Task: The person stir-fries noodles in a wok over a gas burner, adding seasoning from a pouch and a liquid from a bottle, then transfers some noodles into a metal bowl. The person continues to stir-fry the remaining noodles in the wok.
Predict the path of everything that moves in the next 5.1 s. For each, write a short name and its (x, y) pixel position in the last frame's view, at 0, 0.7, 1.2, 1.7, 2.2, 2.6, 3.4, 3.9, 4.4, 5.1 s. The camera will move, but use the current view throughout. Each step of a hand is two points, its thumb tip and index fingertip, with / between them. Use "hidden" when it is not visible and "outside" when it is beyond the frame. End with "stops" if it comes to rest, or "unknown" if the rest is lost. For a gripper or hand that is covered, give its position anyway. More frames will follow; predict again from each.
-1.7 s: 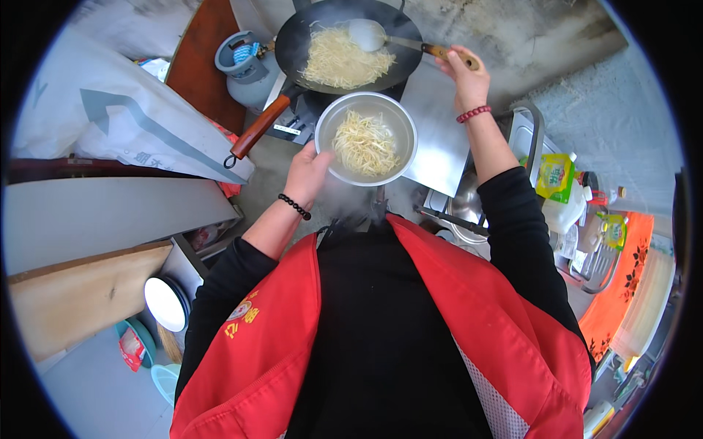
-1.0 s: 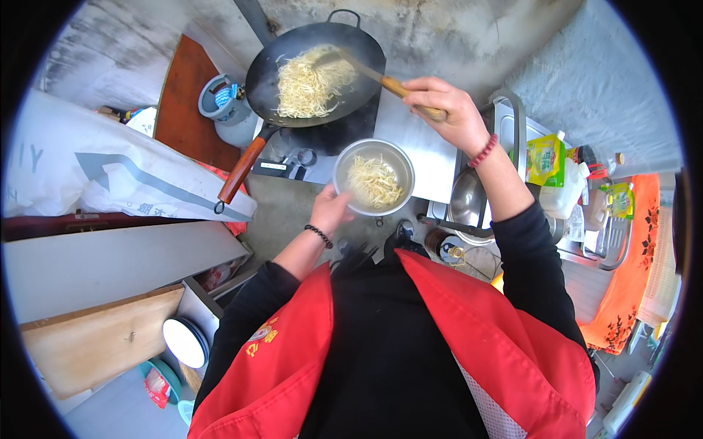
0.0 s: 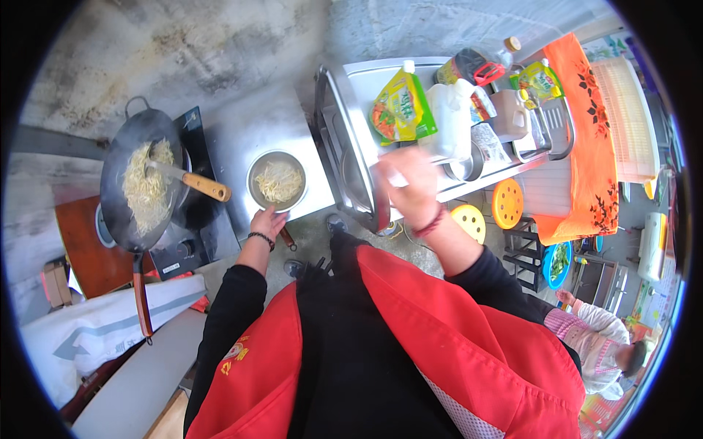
plastic jug of dark sauce: (509, 115) (508, 113) (541, 108) (358, 215) (155, 370) (134, 357) (129, 244) (136, 211) (133, 214) (132, 225)
yellow screw cap: (524, 95) (519, 96) (558, 73) (343, 146) (131, 367) (122, 353) (130, 350) (148, 364) (153, 364) (153, 367)
left hand: (272, 205)/(270, 204) (266, 247)/(265, 241) (296, 240)/(296, 230) (262, 264)/(206, 198) (162, 335)/(141, 316) (156, 327)/(137, 308) (144, 333)/(143, 335) (159, 351)/(162, 353) (164, 351)/(166, 352) (165, 353)/(167, 353)
right hand: (383, 165)/(380, 158) (512, 117)/(522, 119) (567, 100)/(572, 97) (438, 164)/(427, 124) (177, 321)/(152, 315) (157, 316)/(137, 310) (116, 198)/(118, 183) (118, 177)/(123, 166) (116, 173)/(120, 163) (118, 179)/(122, 168)

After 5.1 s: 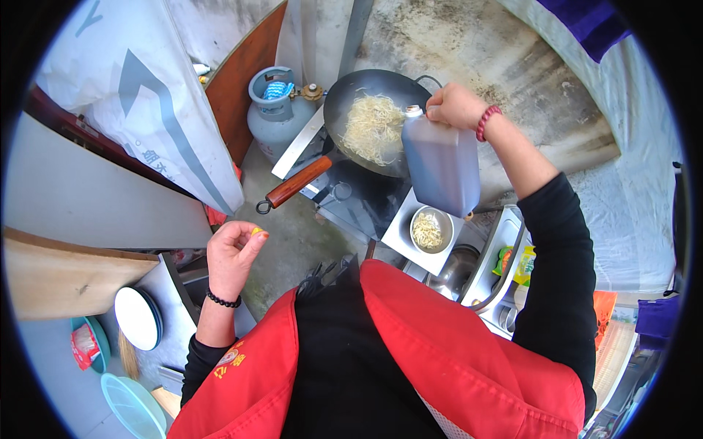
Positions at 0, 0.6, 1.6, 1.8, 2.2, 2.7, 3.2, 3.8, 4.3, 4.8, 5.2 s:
metal spatula with wooden handle: (435, 168) (435, 168) (435, 168) (435, 168) (435, 168) (435, 168) (435, 168) (435, 168) (422, 168) (396, 173) (422, 120)
plastic jug of dark sauce: (442, 162) (444, 183) (406, 225) (416, 258) (476, 310) (536, 362) (541, 327) (553, 323) stops
yellow screw cap: (257, 232) (273, 236) (415, 204) (448, 249) (528, 327) (566, 355) (557, 320) (577, 328) hidden hidden hidden
left hand: (263, 233)/(257, 234) (280, 240)/(274, 232) (382, 201)/(384, 178) (407, 237)/(413, 216) (476, 310)/(499, 305) (473, 313)/(492, 295) (431, 294)/(437, 281) (290, 195)/(279, 164) (293, 195)/(281, 182) (308, 209)/(298, 197) (306, 210)/(296, 197)
right hand: (430, 118)/(428, 114) (430, 142)/(427, 137) (423, 238)/(428, 218) (434, 275)/(444, 259) (490, 333)/(500, 319) (544, 364)/(551, 361) (544, 330)/(547, 329) (516, 274)/(525, 258) (430, 196)/(423, 184) (405, 193)/(404, 187) (426, 139)/(426, 131)

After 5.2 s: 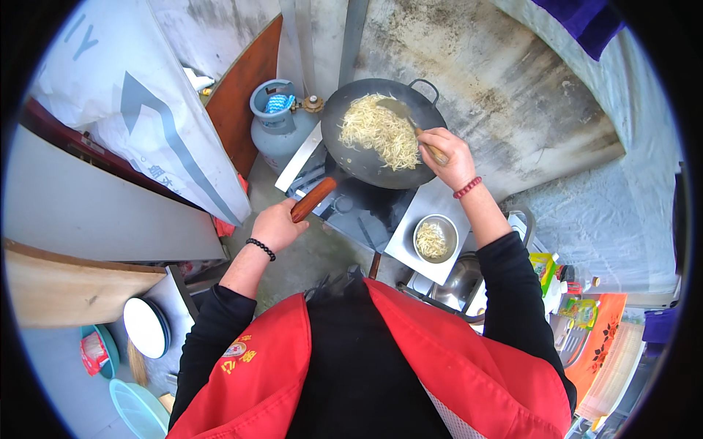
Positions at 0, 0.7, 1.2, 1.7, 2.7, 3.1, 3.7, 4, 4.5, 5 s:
metal spatula with wooden handle: (417, 131) (404, 157) (427, 106) (405, 100) (438, 122) (443, 146) (456, 124) (445, 125) (404, 109) (418, 171)
right hand: (422, 150)/(422, 142) (416, 170)/(414, 164) (442, 108)/(441, 103) (423, 106)/(420, 99) (462, 116)/(460, 116) (463, 163)/(458, 153) (469, 115)/(469, 113) (468, 124)/(466, 117) (423, 121)/(419, 112) (433, 189)/(430, 178)

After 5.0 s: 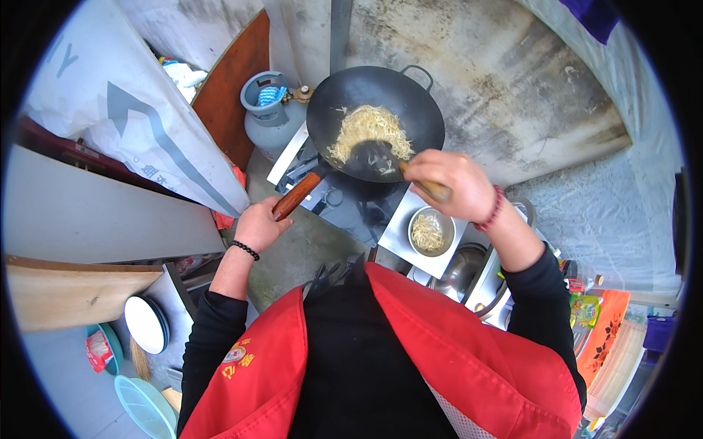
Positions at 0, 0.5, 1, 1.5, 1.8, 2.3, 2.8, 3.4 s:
metal spatula with wooden handle: (402, 166) (443, 115) (418, 138) (430, 142) (415, 138) (397, 131) (393, 89) (421, 125)
right hand: (419, 184)/(415, 174) (464, 105)/(462, 109) (442, 163)/(437, 151) (453, 168)/(446, 156) (435, 160)/(426, 151) (410, 140)/(407, 128) (412, 106)/(411, 96) (438, 145)/(436, 132)

